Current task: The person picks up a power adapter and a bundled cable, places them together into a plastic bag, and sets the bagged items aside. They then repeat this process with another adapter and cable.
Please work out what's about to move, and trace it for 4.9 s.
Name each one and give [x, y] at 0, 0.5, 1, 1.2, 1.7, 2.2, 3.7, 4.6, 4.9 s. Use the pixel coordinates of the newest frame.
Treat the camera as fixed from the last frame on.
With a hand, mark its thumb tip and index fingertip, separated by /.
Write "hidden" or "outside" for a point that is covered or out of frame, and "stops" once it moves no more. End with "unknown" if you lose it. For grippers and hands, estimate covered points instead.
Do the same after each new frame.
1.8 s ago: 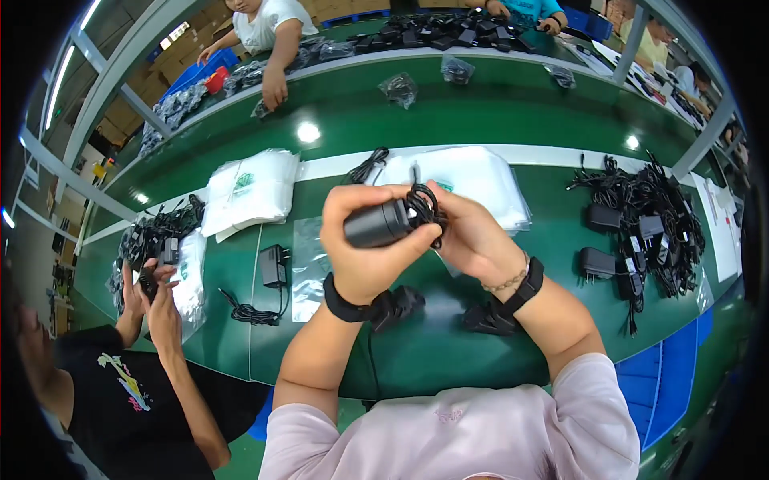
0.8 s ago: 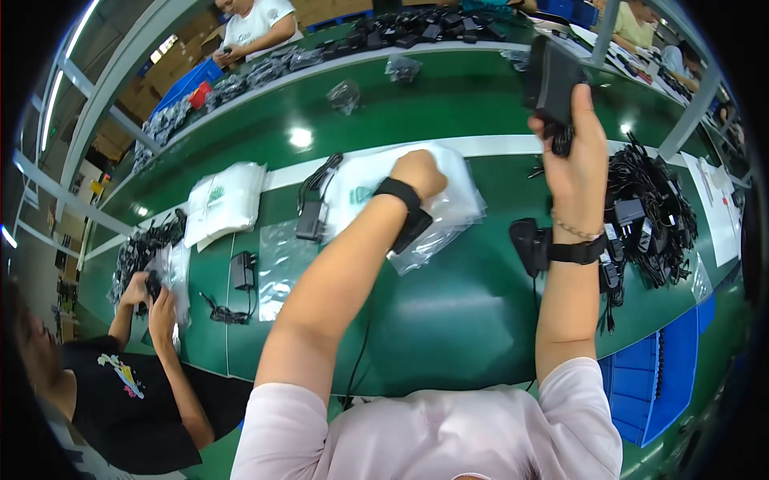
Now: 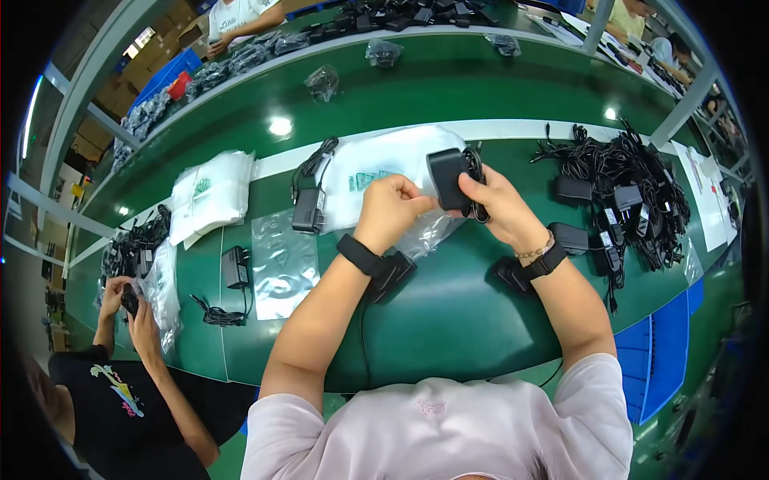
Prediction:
black power adapter with bundled cable: [454, 180] [467, 162] [435, 209] [435, 207] [421, 232] [411, 234] [401, 176] [385, 211] [379, 223]
clear plastic bag: [423, 228] [423, 231] [407, 240] [407, 240] [395, 249] [381, 252] [400, 196] [317, 234] [346, 211]
left hand: [435, 202]/[414, 202] [432, 216]/[416, 212] [399, 218]/[395, 203] [394, 222]/[392, 206] [388, 231]/[388, 215] [382, 229]/[380, 213] [389, 230]/[386, 220] [358, 227]/[356, 223] [341, 222]/[338, 221]
right hand: [460, 176]/[453, 168] [481, 160]/[460, 159] [438, 222]/[444, 180] [438, 215]/[445, 174] [431, 223]/[417, 213] [422, 233]/[403, 212] [409, 184]/[421, 156] [378, 240]/[349, 216] [379, 233]/[354, 210]

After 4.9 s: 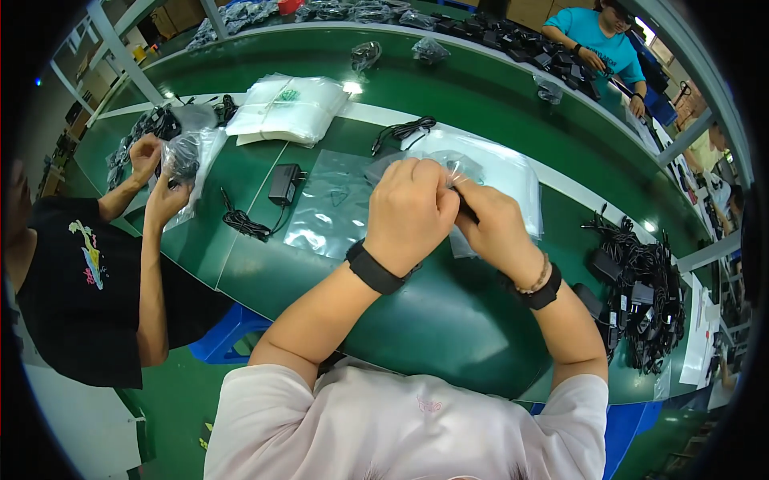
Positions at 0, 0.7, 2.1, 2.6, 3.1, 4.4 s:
black power adapter with bundled cable: [463, 204] [434, 209] [452, 226] [450, 200] [447, 171] [379, 165]
clear plastic bag: [445, 178] [441, 202] [443, 223] [405, 170] [440, 168] [377, 165]
left hand: [439, 184]/[439, 182] [418, 159]/[414, 158] [448, 182]/[434, 191] [488, 188]/[477, 184] [430, 156]/[423, 140] [392, 168]/[394, 159]
right hand: [455, 213]/[449, 182] [448, 223]/[434, 190] [444, 241]/[438, 216] [445, 209]/[441, 186] [447, 199]/[454, 145] [418, 200]/[420, 192]

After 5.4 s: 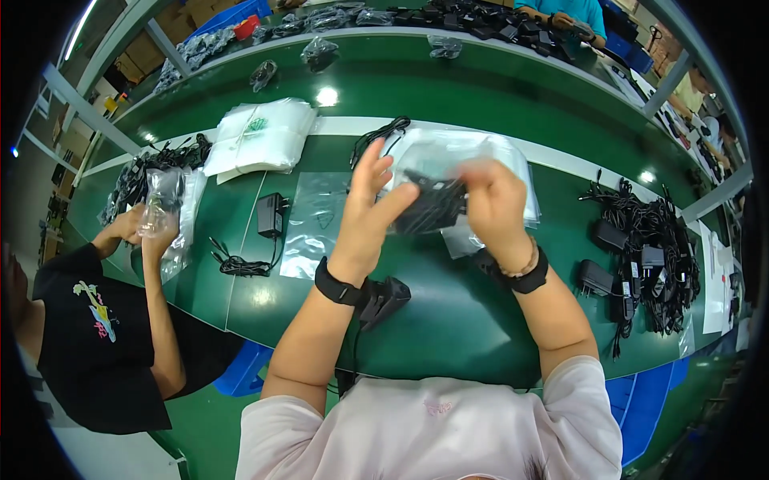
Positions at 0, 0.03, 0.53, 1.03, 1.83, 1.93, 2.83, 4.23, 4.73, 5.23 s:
black power adapter with bundled cable: [430, 204] [426, 212] [419, 226] [424, 238] [425, 229] [405, 210] hidden [414, 66] stops
clear plastic bag: [433, 182] [430, 187] [430, 196] [433, 212] [416, 207] [398, 203] hidden [414, 66] stops
black power adapter with bundled cable: [609, 235] [609, 235] [609, 235] [609, 235] [609, 235] [609, 235] hidden [507, 196] [416, 121] [430, 174]
left hand: [396, 176]/[381, 154] [403, 180]/[393, 161] [395, 194]/[390, 206] [394, 197]/[395, 196] [383, 212]/[377, 205] [371, 195]/[361, 181] [366, 218]/[355, 200] [553, 241]/[509, 140] [323, 101]/[414, 43] [424, 158]/[430, 124]
right hand: [459, 172]/[454, 169] [457, 175]/[451, 172] [511, 142]/[502, 136] [482, 171]/[457, 157] [425, 206]/[400, 202] [432, 203]/[411, 184] [499, 74]/[497, 65] [515, 246]/[534, 151] [465, 233]/[500, 146] [480, 160]/[468, 119]

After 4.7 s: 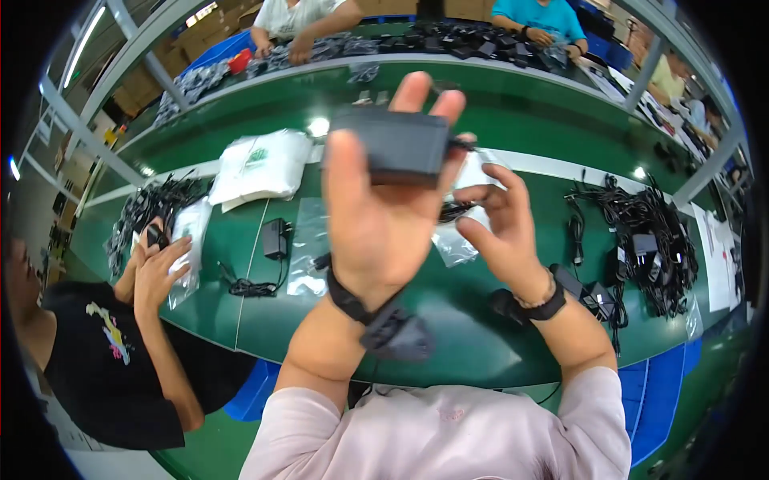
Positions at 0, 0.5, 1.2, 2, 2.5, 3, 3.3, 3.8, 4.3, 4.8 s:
black power adapter with bundled cable: [390, 146] [417, 189] [424, 185] [436, 189] [433, 193] [439, 158] [493, 173] [533, 161] [482, 185] [469, 184]
left hand: [317, 136]/[386, 81] [406, 177]/[410, 148] [429, 180]/[418, 158] [446, 199]/[404, 165] [465, 219]/[422, 176] [478, 175]/[435, 132] [516, 189]/[489, 129] [538, 177]/[539, 164] [490, 189]/[482, 155] [476, 187]/[457, 158]
right hand: [451, 242]/[476, 160] [458, 175]/[447, 140] [447, 188]/[443, 141] [463, 228]/[468, 163] [475, 183]/[452, 178] [452, 194]/[467, 137] [496, 202]/[495, 159] [544, 174]/[546, 127] [493, 194]/[490, 149] [517, 187]/[498, 167]

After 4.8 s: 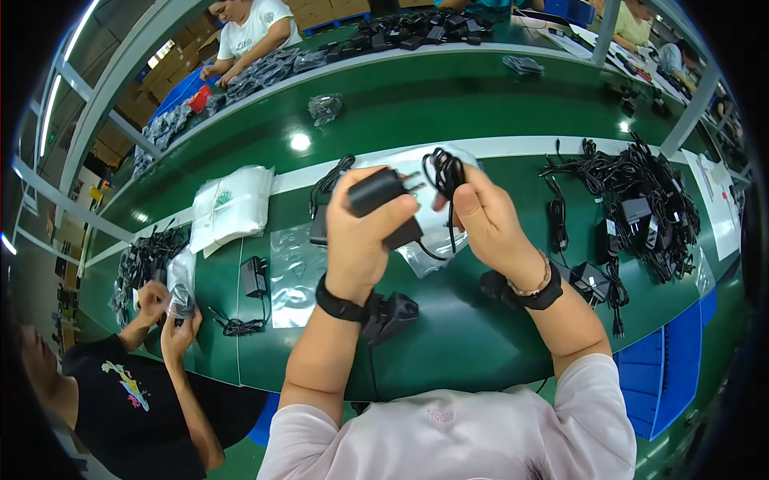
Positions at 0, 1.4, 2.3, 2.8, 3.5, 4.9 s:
black power adapter with bundled cable: [394, 202] [401, 203] [566, 102] [465, 164] [492, 155] [483, 232]
clear plastic bag: hidden hidden hidden hidden [418, 241] [416, 266]
left hand: [407, 200]/[386, 172] [430, 209]/[392, 181] [428, 182]/[416, 193] [442, 212]/[413, 217] [410, 256]/[397, 222] [398, 253]/[397, 268]
right hand: [453, 190]/[436, 169] [423, 221]/[415, 180] [579, 124]/[569, 104] [483, 157]/[460, 162] [495, 147]/[492, 155] [496, 227]/[482, 224]

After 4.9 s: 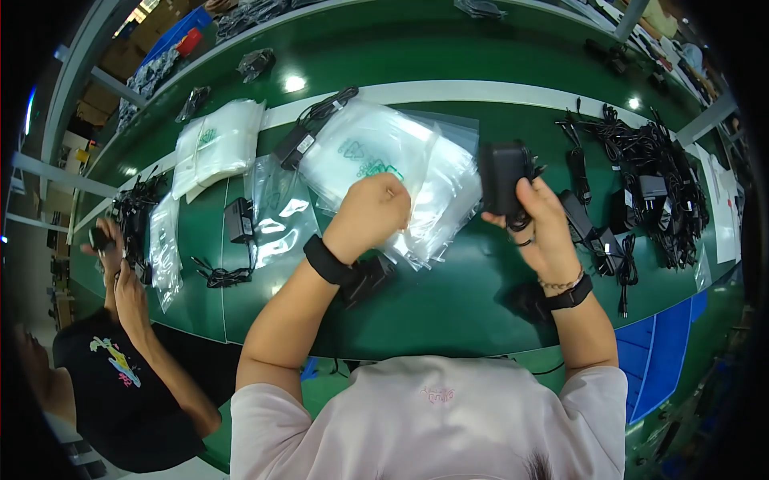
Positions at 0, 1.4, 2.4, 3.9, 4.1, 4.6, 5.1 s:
black power adapter with bundled cable: [507, 180] [451, 214] [422, 176] [365, 118] [368, 143] [346, 171] [330, 193]
clear plastic bag: [427, 210] [397, 207] [409, 198] [359, 120] [369, 153] [367, 190] [353, 199]
left hand: [407, 194]/[405, 211] [443, 201]/[439, 182] [421, 204]/[427, 181] [432, 205]/[434, 190] [312, 134]/[266, 111] [364, 189]/[369, 167] [348, 195]/[347, 171]
right hand: [524, 176]/[505, 170] [442, 224]/[449, 182] [424, 193]/[415, 172] [379, 145]/[372, 107] [383, 151]/[377, 111] [371, 177]/[371, 139] [363, 207]/[352, 159]

